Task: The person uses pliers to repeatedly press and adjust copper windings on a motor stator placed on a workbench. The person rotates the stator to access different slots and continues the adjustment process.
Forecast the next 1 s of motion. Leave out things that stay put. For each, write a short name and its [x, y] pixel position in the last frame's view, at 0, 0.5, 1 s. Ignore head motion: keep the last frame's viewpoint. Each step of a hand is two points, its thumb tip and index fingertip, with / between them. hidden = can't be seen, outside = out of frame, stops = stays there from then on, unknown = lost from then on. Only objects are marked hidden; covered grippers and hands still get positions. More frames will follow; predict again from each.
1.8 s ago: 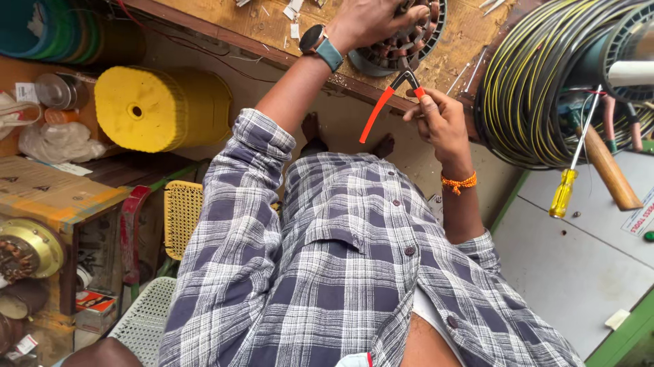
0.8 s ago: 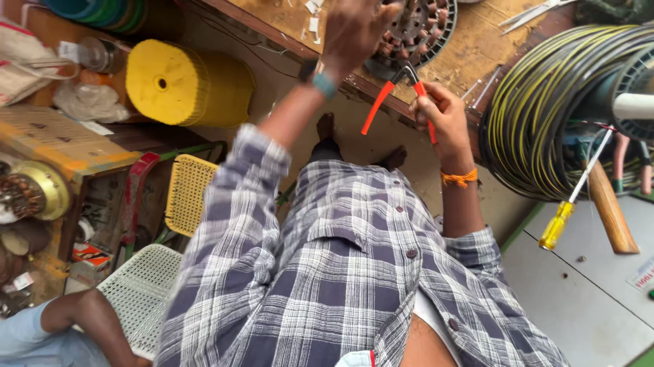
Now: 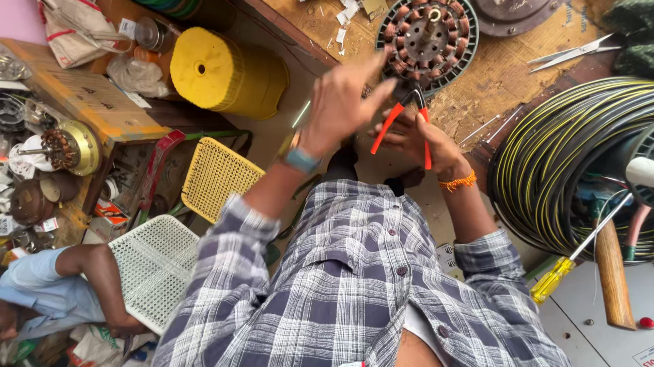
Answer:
right hand: [421, 115]/[389, 111] [408, 119]/[389, 119] [408, 116]/[385, 110]

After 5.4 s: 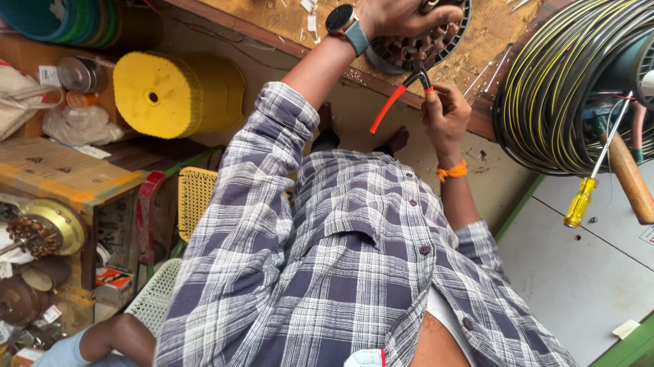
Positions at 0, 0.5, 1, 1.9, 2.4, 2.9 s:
round motor stator with copper windings: [419, 26] [412, 18] [419, 15] [434, 9] [434, 9] [426, 14]
left hand: [447, 19]/[439, 4] outside unknown
right hand: [430, 93]/[428, 91] [429, 94]/[438, 74] [423, 89]/[426, 64] [426, 103]/[443, 59] [433, 91]/[391, 95] [423, 101]/[388, 98]

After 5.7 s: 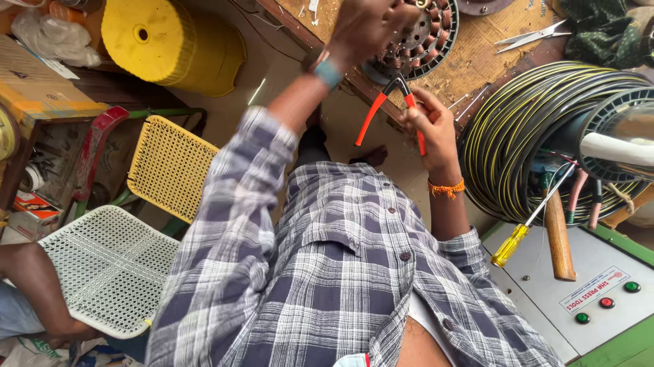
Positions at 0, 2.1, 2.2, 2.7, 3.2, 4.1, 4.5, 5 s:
red-handled cutting pliers: [395, 89] [391, 92] [387, 95] [384, 89] [386, 91] [389, 86] [389, 99] [386, 104]
right hand: [411, 108]/[411, 87] [391, 111]/[367, 119] [398, 109]/[365, 111] [387, 108]/[359, 106] [380, 111]/[363, 112] [385, 105]/[366, 98] [377, 116]/[372, 107] [384, 126]/[388, 109]

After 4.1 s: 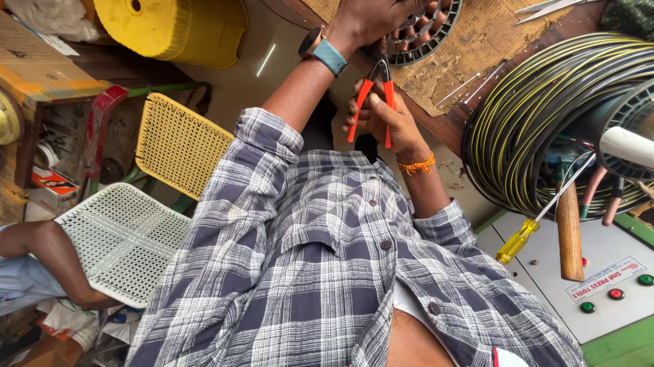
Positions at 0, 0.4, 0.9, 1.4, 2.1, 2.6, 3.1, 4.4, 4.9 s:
red-handled cutting pliers: [380, 76] [383, 89] [378, 96] [364, 112] [349, 101] [352, 82] [350, 103] [356, 91] [365, 92]
round motor stator with copper windings: [413, 20] [413, 24] [410, 28] [393, 35] [366, 46] [374, 38] [373, 43] [379, 35] [384, 36]
right hand: [375, 99]/[357, 89] [370, 107]/[365, 97] [376, 119]/[380, 101] [371, 128]/[375, 112] [367, 117]/[355, 112] [359, 98]/[358, 93] [361, 126]/[368, 114] [363, 122]/[367, 98] [371, 116]/[374, 94]

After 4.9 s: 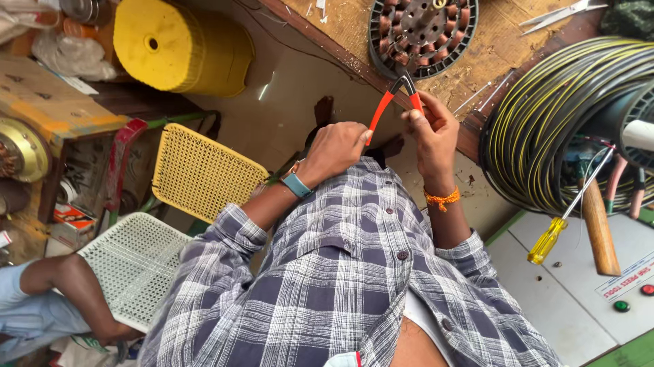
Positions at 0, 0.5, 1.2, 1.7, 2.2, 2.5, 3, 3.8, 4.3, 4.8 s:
red-handled cutting pliers: [402, 89] [404, 91] [400, 87] [399, 87] [397, 81] [393, 85] [394, 79] [395, 95] [386, 95] [396, 115]
round motor stator with copper windings: [423, 26] [423, 26] [425, 25] [424, 29] [427, 19] [417, 22] [417, 22] [412, 31] [412, 30] [403, 39]
left hand: [369, 132]/[362, 138] [402, 90]/[387, 57] [442, 4]/[445, 10] [449, 9]/outside [451, 2]/[452, 12] [442, 8]/[439, 7] [446, 8]/[449, 13] [433, 19]/[443, 12] [434, 19]/[439, 17] [427, 23]/[433, 20]
right hand: [409, 112]/[409, 91] [411, 103]/[374, 106] [398, 110]/[378, 114] [412, 107]/[379, 94] [392, 105]/[375, 98] [389, 107]/[371, 100] [400, 97]/[371, 91] [379, 114]/[384, 119] [381, 112]/[387, 96] [400, 133]/[408, 110]

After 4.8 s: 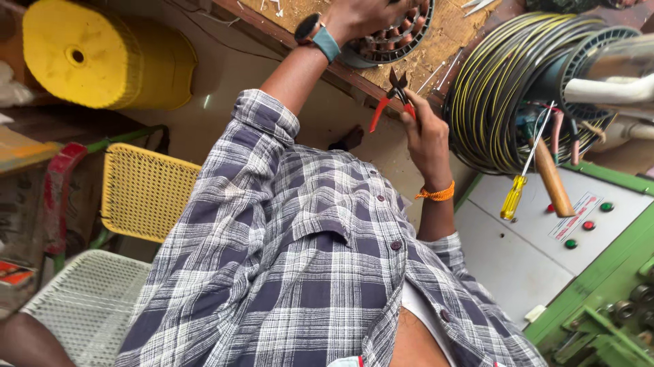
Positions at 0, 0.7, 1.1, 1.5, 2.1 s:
red-handled cutting pliers: [395, 95] [379, 83] [377, 82] [376, 78] [369, 77]
left hand: [408, 6]/[412, 3] [408, 14]/[403, 14] [408, 9]/outside [412, 10]/outside outside
right hand: [401, 112]/[407, 88] [392, 95]/[388, 95] [394, 96]/[402, 88] [392, 92]/[396, 65] [383, 106]/[381, 75]

